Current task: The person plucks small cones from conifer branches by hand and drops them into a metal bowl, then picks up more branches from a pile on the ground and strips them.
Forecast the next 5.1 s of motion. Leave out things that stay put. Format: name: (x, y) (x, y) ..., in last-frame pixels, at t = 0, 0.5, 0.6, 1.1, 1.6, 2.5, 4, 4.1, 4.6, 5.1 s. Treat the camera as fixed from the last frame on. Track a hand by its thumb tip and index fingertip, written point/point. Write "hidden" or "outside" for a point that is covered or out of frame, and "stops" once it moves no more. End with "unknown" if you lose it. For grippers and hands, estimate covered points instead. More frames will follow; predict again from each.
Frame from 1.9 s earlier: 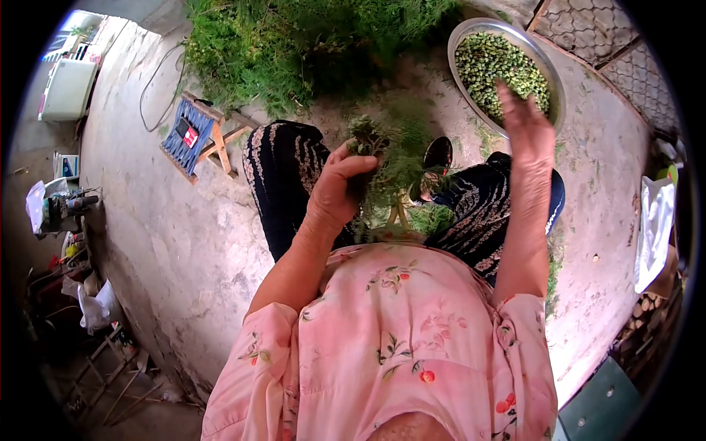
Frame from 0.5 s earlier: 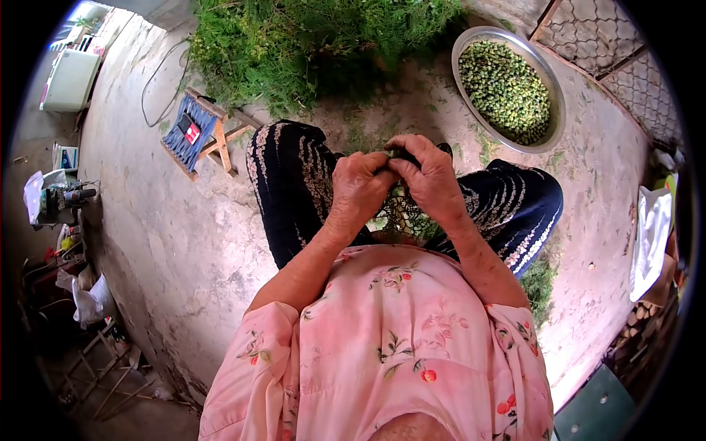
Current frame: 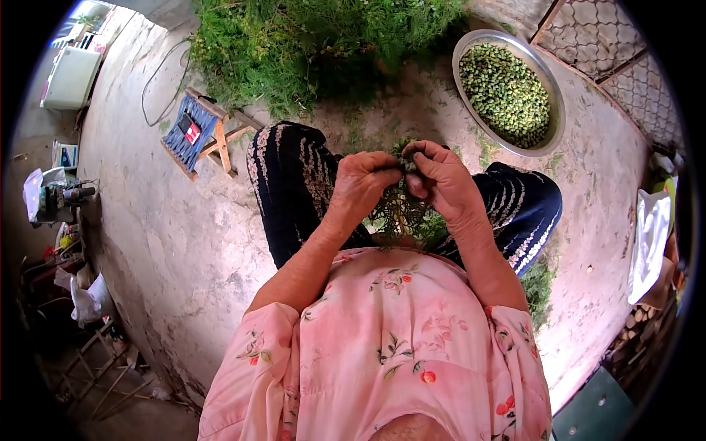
small green conifer sprig: (397, 193) (400, 181) (402, 177) (398, 178) (395, 187) (388, 192) (407, 190) (406, 191) (400, 196) (397, 201)
left hand: (396, 175)/(397, 165) (391, 168)/(392, 161) (390, 168)/(392, 160) (391, 162)/(393, 157) (391, 157)/(394, 151) (390, 163)/(394, 154) (393, 164)/(395, 173) (393, 158)/(395, 168) (395, 165)/(391, 167) (395, 170)/(399, 168)
right hand: (416, 153)/(408, 152) (444, 143)/(435, 131) (449, 143)/(443, 133) (506, 99)/(499, 90) (402, 162)/(411, 140) (417, 150)/(405, 146) (565, 121)/(552, 107) (555, 121)/(548, 114) (403, 161)/(413, 140) (404, 159)/(402, 157)

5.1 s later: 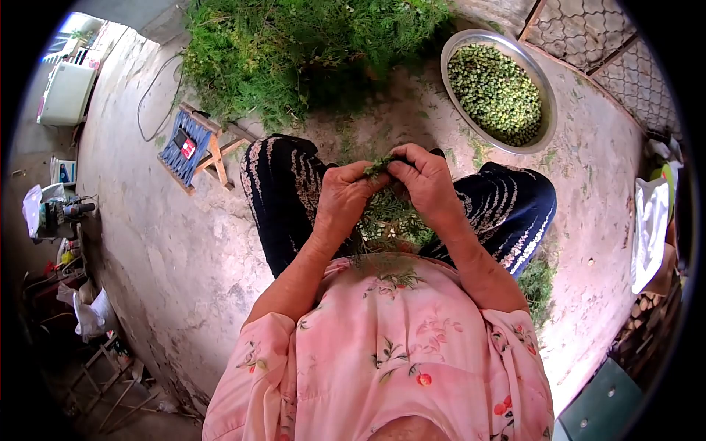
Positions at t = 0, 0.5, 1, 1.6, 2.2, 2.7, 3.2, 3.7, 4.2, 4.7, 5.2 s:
small green conifer sprig: (386, 207) (385, 210) (385, 209) (390, 215) (392, 220) (393, 218) (397, 220) (386, 164) (389, 150) (427, 146) (552, 240)
left hand: (383, 177)/(387, 175) (386, 174)/(389, 175) (387, 177)/(393, 175) (394, 178)/(394, 178) (394, 185)/(393, 189) (392, 192)/(385, 196) (400, 189)/(398, 186) (360, 150)/(360, 140) (373, 151)/(373, 136) (349, 145)/(351, 133) (348, 162)/(350, 151)
right hand: (392, 166)/(390, 164) (388, 171)/(387, 164) (406, 160)/(399, 158) (402, 163)/(398, 160) (392, 176)/(393, 173) (403, 164)/(395, 161) (422, 146)/(416, 153) (563, 81)/(555, 76) (413, 183)/(409, 154) (463, 137)/(457, 131) (568, 244)/(567, 246)

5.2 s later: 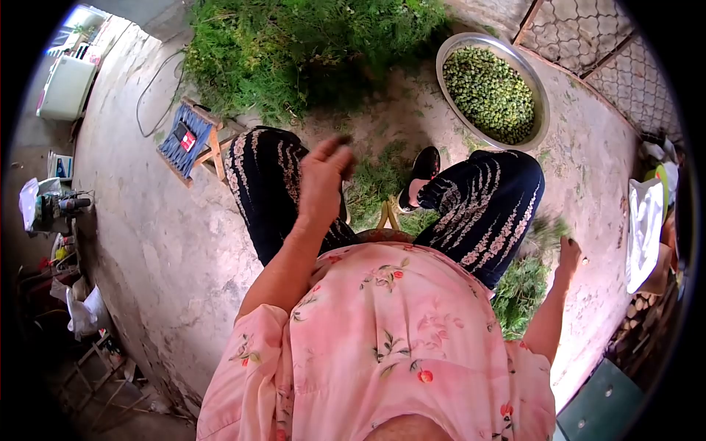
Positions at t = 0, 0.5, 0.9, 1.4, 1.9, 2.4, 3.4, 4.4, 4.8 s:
long-stemmed conifer branch: hidden hidden hidden (336, 30) (315, 27) outside outside outside outside
left hand: (348, 146)/(349, 138) (399, 202)/(401, 186) (411, 107)/(402, 104) (387, 60)/(392, 58) (355, 28)/(354, 25) (307, 5)/(314, 6) outside (339, 25)/(339, 17) (341, 30)/(343, 21)
right hand: (562, 237)/(561, 240) (567, 142)/(564, 135) (461, 49)/(456, 50) (371, 68)/(369, 68) (334, 49)/(338, 47) (321, 11)/(320, 15) (334, 22)/(333, 17) outside (347, 2)/outside

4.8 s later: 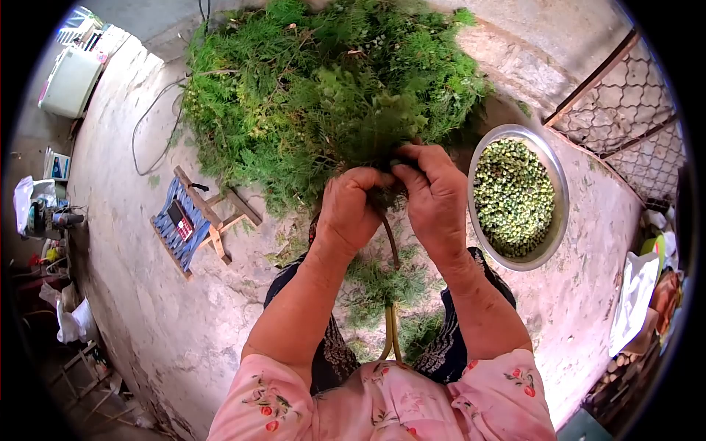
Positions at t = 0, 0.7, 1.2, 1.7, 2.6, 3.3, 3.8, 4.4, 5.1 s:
long-stemmed conifer branch: (366, 127) (347, 130) (355, 132) (364, 130) (363, 132) (334, 132) (339, 137) stops
handful of small green cones: hidden hidden hidden hidden hidden (410, 153) (418, 156) (430, 153) (418, 177)
left hand: (382, 188)/(388, 177) (383, 163)/(393, 153) (376, 151)/(383, 153) (387, 156)/(385, 158) (384, 162)/(390, 173) (370, 144)/(369, 147) (373, 158)/(370, 158) (367, 156)/(370, 163) (359, 148)/(368, 154)
right hand: (403, 167)/(402, 154) (414, 159)/(406, 150) (436, 147)/(430, 138) (418, 150)/(410, 147) (419, 154)/(406, 142) (422, 147)/(410, 136) (423, 152)/(413, 142) (439, 141)/(428, 132) (417, 158)/(409, 154)

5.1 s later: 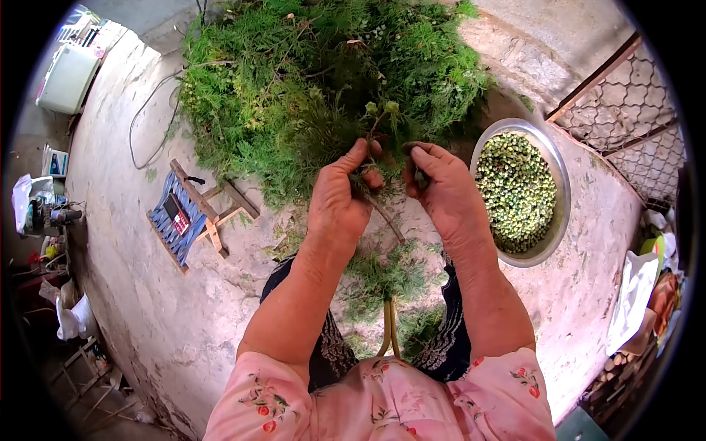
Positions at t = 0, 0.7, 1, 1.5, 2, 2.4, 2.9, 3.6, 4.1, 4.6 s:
long-stemmed conifer branch: (336, 127) (352, 129) (364, 136) (371, 140) (370, 133) (391, 139) (373, 140) (386, 140) (435, 125) (411, 123)
handful of small green cones: (419, 171) hidden hidden hidden hidden hidden (486, 159) hidden hidden hidden
left hand: (358, 139)/(367, 146) (389, 157)/(388, 150) (407, 167)/(407, 160) (413, 176)/(413, 165) (406, 172)/(406, 161) (417, 174)/(418, 166) (393, 157)/(407, 168) (416, 166)/(426, 172) (444, 173)/(431, 154) (424, 161)/(415, 144)
right hand: (419, 150)/(410, 147) (432, 135)/(438, 123) (453, 133)/(442, 136) (491, 120)/(479, 130) (470, 141)/(462, 129) (453, 161)/(457, 149) (497, 140)/(486, 132) (477, 148)/(463, 152) (592, 178)/(583, 171) (492, 160)/(500, 135)

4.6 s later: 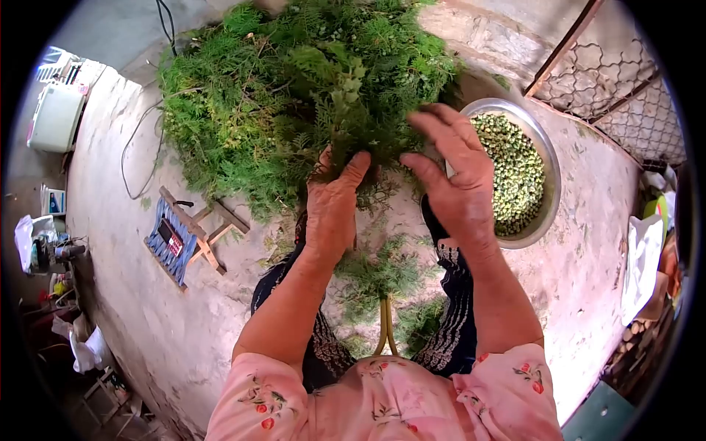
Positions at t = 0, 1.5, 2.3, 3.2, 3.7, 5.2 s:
long-stemmed conifer branch: (347, 119) (335, 127) (330, 138) (357, 125) (327, 132) (332, 129)
left hand: (364, 154)/(359, 139) (358, 162)/(354, 144) (349, 157)/(350, 144) (369, 163)/(369, 150) (348, 154)/(354, 146) (350, 155)/(359, 153)
right hand: (427, 139)/(431, 111) (372, 167)/(373, 149) (402, 133)/(393, 132) (385, 150)/(385, 149) (407, 128)/(394, 127) (387, 150)/(380, 147)

